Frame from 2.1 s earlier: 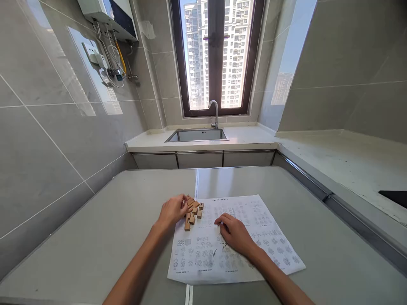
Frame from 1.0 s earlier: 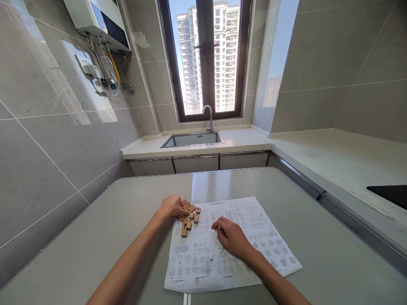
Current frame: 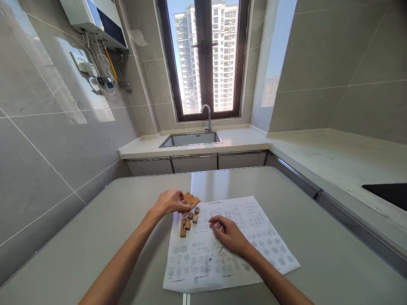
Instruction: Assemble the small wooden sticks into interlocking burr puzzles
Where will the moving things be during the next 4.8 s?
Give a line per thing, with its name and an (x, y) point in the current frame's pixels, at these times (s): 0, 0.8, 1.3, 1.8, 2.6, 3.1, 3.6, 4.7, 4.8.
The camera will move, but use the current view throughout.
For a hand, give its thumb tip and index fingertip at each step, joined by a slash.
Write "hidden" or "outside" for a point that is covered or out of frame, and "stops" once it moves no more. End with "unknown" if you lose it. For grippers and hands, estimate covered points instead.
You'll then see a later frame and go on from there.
dark slotted wooden slat: (188, 199) (222, 211) (224, 214) (220, 218) (213, 208) (214, 209) (222, 221) (228, 232) (227, 232)
dark slotted wooden slat: (194, 202) (237, 216) (236, 217) (233, 218) (219, 224) (227, 227) (232, 225) (234, 237) (234, 237)
dark slotted wooden slat: (191, 201) (228, 217) (223, 224) (218, 228) (239, 242) (239, 242) (239, 242) hidden hidden
left hand: (189, 208)/(182, 206) (224, 212)/(223, 208) (207, 210)/(207, 209) (217, 217)/(219, 225) (207, 210)/(210, 222) (209, 212)/(211, 223) (217, 228)/(214, 232) (220, 225)/(215, 235) (219, 225)/(215, 235)
right hand: (214, 228)/(210, 224) (230, 207)/(230, 207) (229, 207)/(229, 208) (225, 210)/(224, 209) (222, 210)/(220, 216) (225, 208)/(224, 218) (226, 206)/(225, 216) (227, 213)/(229, 209) (226, 213)/(227, 209)

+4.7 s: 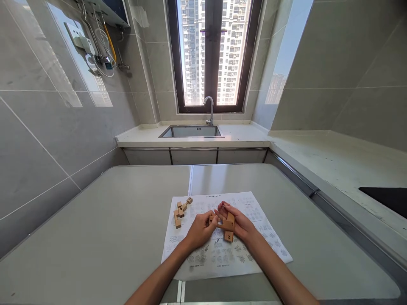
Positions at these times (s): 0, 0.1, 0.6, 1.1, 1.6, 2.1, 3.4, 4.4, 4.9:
dark slotted wooden slat: (225, 225) (223, 224) (220, 225) (219, 224) (219, 216) (220, 214) (224, 210) (209, 198) (217, 216)
dark slotted wooden slat: (230, 229) (229, 229) (227, 230) (226, 226) (227, 217) (226, 211) (220, 212) (207, 200) (213, 215)
left hand: (217, 217)/(212, 226) (216, 217)/(211, 226) (215, 222)/(209, 226) (216, 222)/(210, 228) (212, 211)/(211, 221) (216, 211)/(219, 219) (216, 210)/(217, 219) (203, 201)/(205, 208) (209, 204)/(210, 215)
right hand: (224, 206)/(226, 202) (223, 206)/(224, 203) (221, 205)/(221, 205) (223, 204)/(223, 202) (228, 200)/(226, 196) (231, 199)/(221, 196) (230, 201)/(224, 201) (219, 209)/(228, 199) (229, 199)/(220, 200)

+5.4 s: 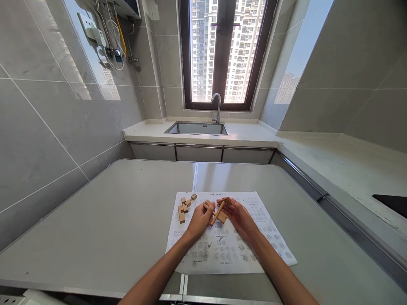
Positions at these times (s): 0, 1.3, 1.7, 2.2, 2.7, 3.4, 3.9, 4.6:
dark slotted wooden slat: (221, 217) (215, 212) (212, 214) (213, 211) (240, 200) (253, 200) stops
dark slotted wooden slat: (218, 213) (217, 210) (217, 212) (216, 211) (239, 196) (252, 198) stops
dark slotted wooden slat: (224, 202) (213, 205) (212, 206) (214, 206) (242, 195) (256, 195) stops
light notched wooden stick: (181, 214) (181, 214) (181, 214) (181, 214) (181, 214) (181, 214) (191, 214) (204, 214)
light notched wooden stick: (185, 205) (185, 205) (185, 205) (185, 205) (185, 205) (185, 205) (195, 209) (209, 216)
light notched wooden stick: (191, 200) (191, 200) (191, 200) (191, 200) (191, 200) (191, 200) (193, 198) (217, 213)
left hand: (215, 202)/(213, 214) (214, 206)/(215, 196) (222, 222)/(216, 196) (215, 218)/(215, 196) (217, 223)/(221, 201) (214, 216)/(219, 208) (193, 202)/(193, 197) (215, 231)/(215, 204)
right hand: (232, 199)/(221, 201) (220, 211)/(218, 203) (220, 212)/(217, 204) (221, 210)/(218, 205) (248, 195)/(240, 193) (231, 201)/(228, 200) (221, 208)/(220, 210) (218, 215)/(218, 210)

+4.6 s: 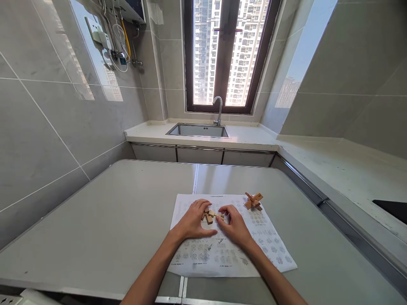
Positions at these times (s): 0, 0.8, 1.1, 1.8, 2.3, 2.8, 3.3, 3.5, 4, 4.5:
light notched wooden stick: (205, 216) (196, 205) (199, 199) (213, 210) (212, 209) (213, 210) (213, 212) (213, 213) (211, 219) (211, 221)
light notched wooden stick: (209, 218) (208, 208) stops
light notched wooden stick: (217, 215) (219, 209) (218, 208) (218, 207) (217, 210) (218, 212) (217, 213) (216, 214) (216, 216) (216, 218)
left hand: (215, 234)/(215, 206) (200, 206)/(196, 209) (201, 198)/(203, 202) (219, 222)/(222, 208) (220, 222)/(217, 203) (223, 226)/(218, 203) (213, 206)/(217, 205) (213, 206)/(217, 206) (214, 207)/(216, 211) (215, 209)/(215, 216)
right hand: (218, 217)/(218, 212) (225, 206)/(224, 207) (224, 207)/(223, 204) (224, 206)/(221, 207) (222, 208)/(220, 211) (222, 208)/(221, 212) (221, 210)/(221, 212) (220, 211)/(219, 212) (219, 213)/(216, 216) (218, 214)/(215, 220)

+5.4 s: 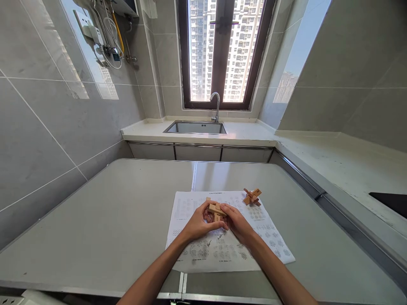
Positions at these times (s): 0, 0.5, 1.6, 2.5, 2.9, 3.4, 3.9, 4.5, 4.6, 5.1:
light notched wooden stick: (216, 216) (197, 198) (198, 198) (198, 197) (207, 202) (211, 207) (212, 209) stops
light notched wooden stick: hidden (207, 205) (206, 208) (215, 214) (216, 205) (220, 205) (217, 205) stops
light notched wooden stick: (217, 209) (202, 196) (202, 197) (203, 196) (208, 198) (210, 201) (211, 203) (210, 204) (208, 202) (212, 205)
left hand: (226, 225)/(222, 208) (206, 197)/(202, 194) (207, 198)/(202, 194) (208, 199)/(202, 194) (217, 209)/(209, 194) (219, 213)/(212, 196) (219, 215)/(214, 197) (221, 216)/(214, 198) (221, 216)/(213, 197) (220, 220)/(219, 204)
right hand: (221, 205)/(216, 212) (215, 211)/(215, 211) (209, 228)/(203, 213) (216, 216)/(217, 217) (221, 209)/(214, 206) (220, 209)/(218, 203) (220, 209)/(216, 203) (223, 207)/(219, 202) (225, 205)/(221, 199) (220, 208)/(223, 218)

